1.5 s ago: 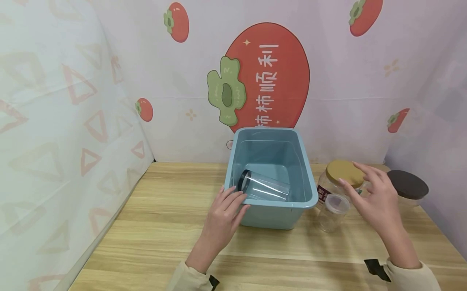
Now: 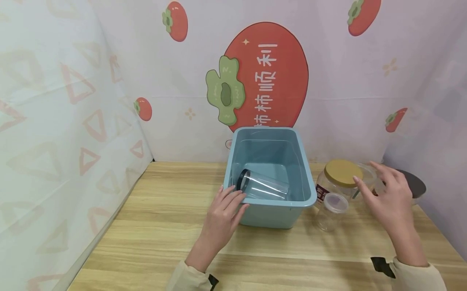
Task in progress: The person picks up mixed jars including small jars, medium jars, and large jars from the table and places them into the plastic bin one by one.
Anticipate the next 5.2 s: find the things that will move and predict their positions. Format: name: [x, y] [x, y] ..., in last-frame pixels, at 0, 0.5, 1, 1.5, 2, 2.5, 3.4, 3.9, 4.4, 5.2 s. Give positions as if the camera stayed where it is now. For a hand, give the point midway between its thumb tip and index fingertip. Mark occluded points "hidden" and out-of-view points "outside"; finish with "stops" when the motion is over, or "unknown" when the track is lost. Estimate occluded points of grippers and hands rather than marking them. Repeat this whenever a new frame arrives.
right hand: [366, 172] [372, 171] [379, 170] [388, 172] [394, 171] [398, 172] [400, 173] [400, 174] [400, 176] [396, 179]

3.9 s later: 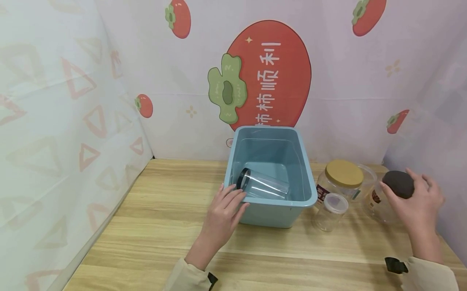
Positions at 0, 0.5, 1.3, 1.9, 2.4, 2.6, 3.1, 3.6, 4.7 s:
right hand: [401, 175] [401, 178] [396, 181] [394, 182] [395, 182] [396, 183] [398, 183] [400, 182] [402, 179]

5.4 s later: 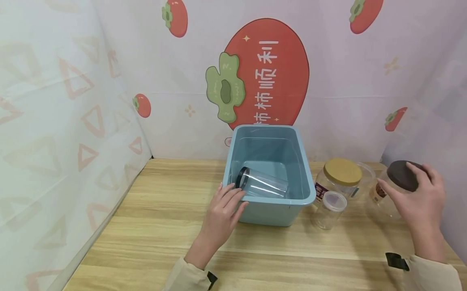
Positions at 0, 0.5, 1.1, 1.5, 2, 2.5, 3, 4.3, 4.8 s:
clear labeled jar with black lid: [396, 191] [397, 190] [398, 188] [397, 185] [398, 184] [399, 181] [400, 178] [390, 160] [383, 157]
right hand: [402, 175] [405, 174] [405, 171] [403, 168] [402, 164] [402, 160] [403, 156] [390, 145] [381, 142]

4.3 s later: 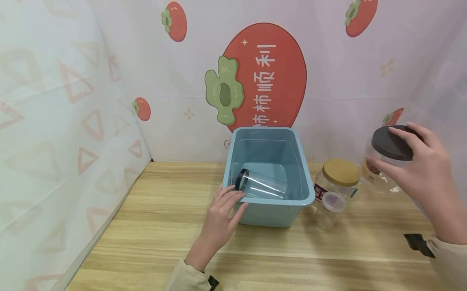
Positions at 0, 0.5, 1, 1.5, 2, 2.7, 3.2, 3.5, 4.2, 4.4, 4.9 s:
clear labeled jar with black lid: [387, 160] [380, 157] [377, 154] [369, 151] [361, 150] [351, 147] [345, 146] [343, 145] [338, 142] [337, 142] [333, 141]
right hand: [387, 145] [378, 142] [375, 142] [367, 141] [357, 140] [345, 137] [338, 135] [336, 134] [329, 131] [328, 130] [323, 130]

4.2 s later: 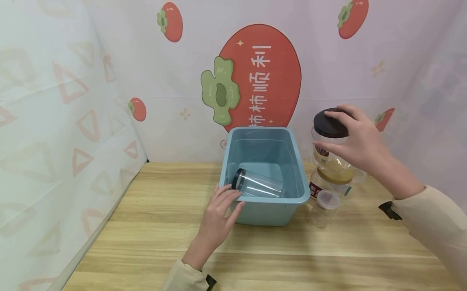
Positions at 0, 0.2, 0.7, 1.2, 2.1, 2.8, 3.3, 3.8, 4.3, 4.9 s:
clear labeled jar with black lid: [332, 141] [331, 140] [327, 139] [323, 138] [315, 137] [310, 135] [305, 135] [299, 135] [294, 134] [290, 134]
right hand: [324, 130] [322, 129] [318, 129] [314, 128] [305, 126] [300, 125] [295, 125] [288, 126] [283, 125] [280, 125]

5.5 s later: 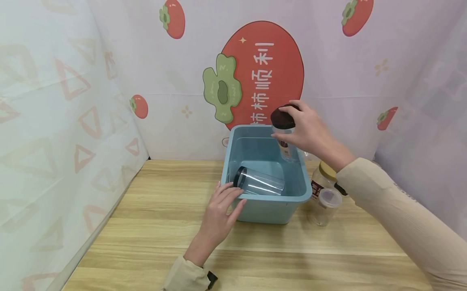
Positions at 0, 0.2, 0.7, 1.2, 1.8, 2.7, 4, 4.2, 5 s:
clear labeled jar with black lid: [289, 133] [288, 133] [286, 133] [285, 133] [281, 134] [277, 134] [270, 138] [271, 139] [268, 145]
right hand: [278, 123] [277, 123] [275, 123] [274, 123] [270, 122] [266, 123] [258, 127] [258, 129] [256, 132]

